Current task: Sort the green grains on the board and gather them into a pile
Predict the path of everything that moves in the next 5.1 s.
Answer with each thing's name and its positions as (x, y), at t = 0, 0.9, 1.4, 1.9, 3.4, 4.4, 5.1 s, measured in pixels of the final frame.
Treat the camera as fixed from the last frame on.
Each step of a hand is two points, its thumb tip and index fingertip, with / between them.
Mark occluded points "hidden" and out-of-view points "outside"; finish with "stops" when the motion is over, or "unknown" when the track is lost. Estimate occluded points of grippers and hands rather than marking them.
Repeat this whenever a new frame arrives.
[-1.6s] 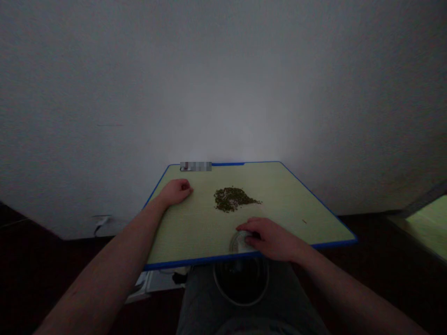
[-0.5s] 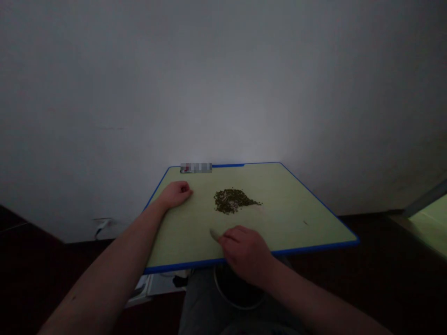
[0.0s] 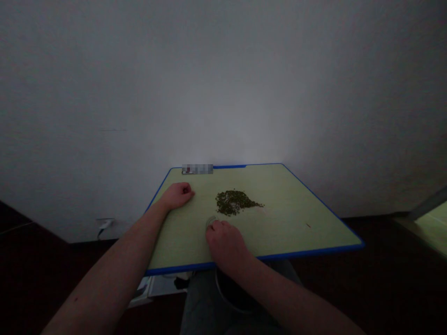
clear plastic protractor: (212, 224) (253, 218) (258, 217) (250, 212) (247, 218) stops
right hand: (213, 235)/(210, 236) (254, 231)/(248, 228) (264, 225)/(255, 221) (257, 218)/(250, 217) (253, 229)/(244, 227) (256, 228)/(248, 226) (255, 225)/(248, 226)

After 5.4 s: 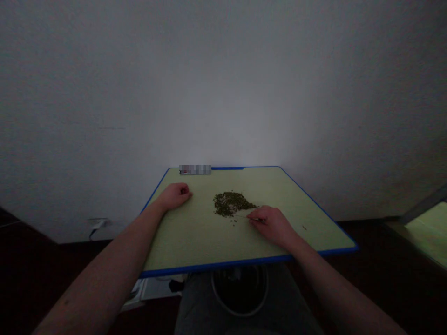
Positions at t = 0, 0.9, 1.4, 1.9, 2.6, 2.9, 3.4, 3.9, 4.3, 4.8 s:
clear plastic protractor: (247, 217) (248, 221) (238, 227) (248, 219) (244, 219) (241, 224) (246, 217) (255, 220) (253, 217) (253, 221)
right hand: (252, 221)/(246, 220) (254, 231)/(246, 227) (243, 235)/(235, 233) (251, 234)/(244, 230) (252, 228)/(243, 225) (248, 233)/(239, 232) (251, 228)/(244, 225) (260, 231)/(253, 228) (259, 225)/(252, 221) (259, 228)/(251, 224)

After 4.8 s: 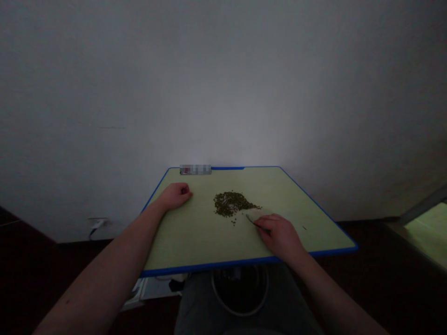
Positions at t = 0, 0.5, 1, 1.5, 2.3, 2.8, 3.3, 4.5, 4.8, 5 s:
clear plastic protractor: (253, 221) (248, 218) (252, 218) (251, 220) (248, 220) (245, 218) (244, 218) (243, 215) stops
right hand: (259, 228)/(252, 224) (253, 229)/(245, 228) (257, 226)/(250, 223) (257, 227)/(249, 223) (255, 228)/(246, 225) (251, 226)/(242, 223) (250, 223)/(243, 223) (249, 220)/(241, 218) stops

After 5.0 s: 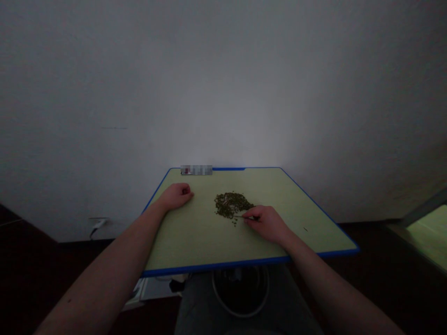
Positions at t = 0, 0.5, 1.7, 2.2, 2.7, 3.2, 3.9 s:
clear plastic protractor: (241, 216) (240, 215) (233, 219) (228, 222) (226, 235) (235, 245) (240, 251)
right hand: (247, 220)/(241, 218) (246, 220)/(240, 218) (239, 222)/(234, 220) (233, 219)/(224, 211) (230, 231)/(221, 223) (241, 241)/(234, 236) (248, 250)/(244, 246)

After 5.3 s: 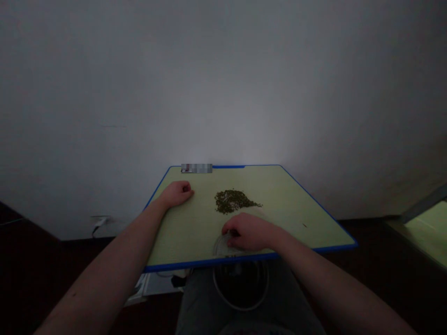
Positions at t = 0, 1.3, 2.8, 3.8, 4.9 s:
clear plastic protractor: (225, 247) (238, 249) (244, 215) (253, 220) (246, 211)
right hand: (230, 244)/(223, 236) (246, 248)/(239, 241) (249, 224)/(243, 222) (259, 227)/(252, 225) (250, 216)/(244, 214)

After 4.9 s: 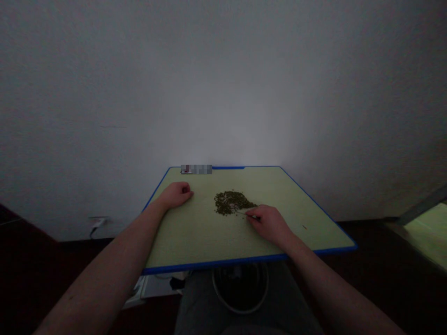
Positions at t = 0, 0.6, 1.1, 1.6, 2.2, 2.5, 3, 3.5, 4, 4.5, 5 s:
clear plastic protractor: (246, 213) (245, 213) (246, 218) (241, 216) (243, 220) (241, 221) (241, 215) (238, 214) (236, 215) (238, 213) (223, 219)
right hand: (250, 217)/(244, 216) (251, 217)/(246, 215) (251, 220)/(246, 219) (247, 219)/(242, 219) (250, 222)/(245, 224) (248, 224)/(242, 225) (243, 219)/(238, 218) (242, 218)/(237, 216) (240, 219)/(234, 216) (243, 219)/(238, 217) (228, 216)/(221, 209)

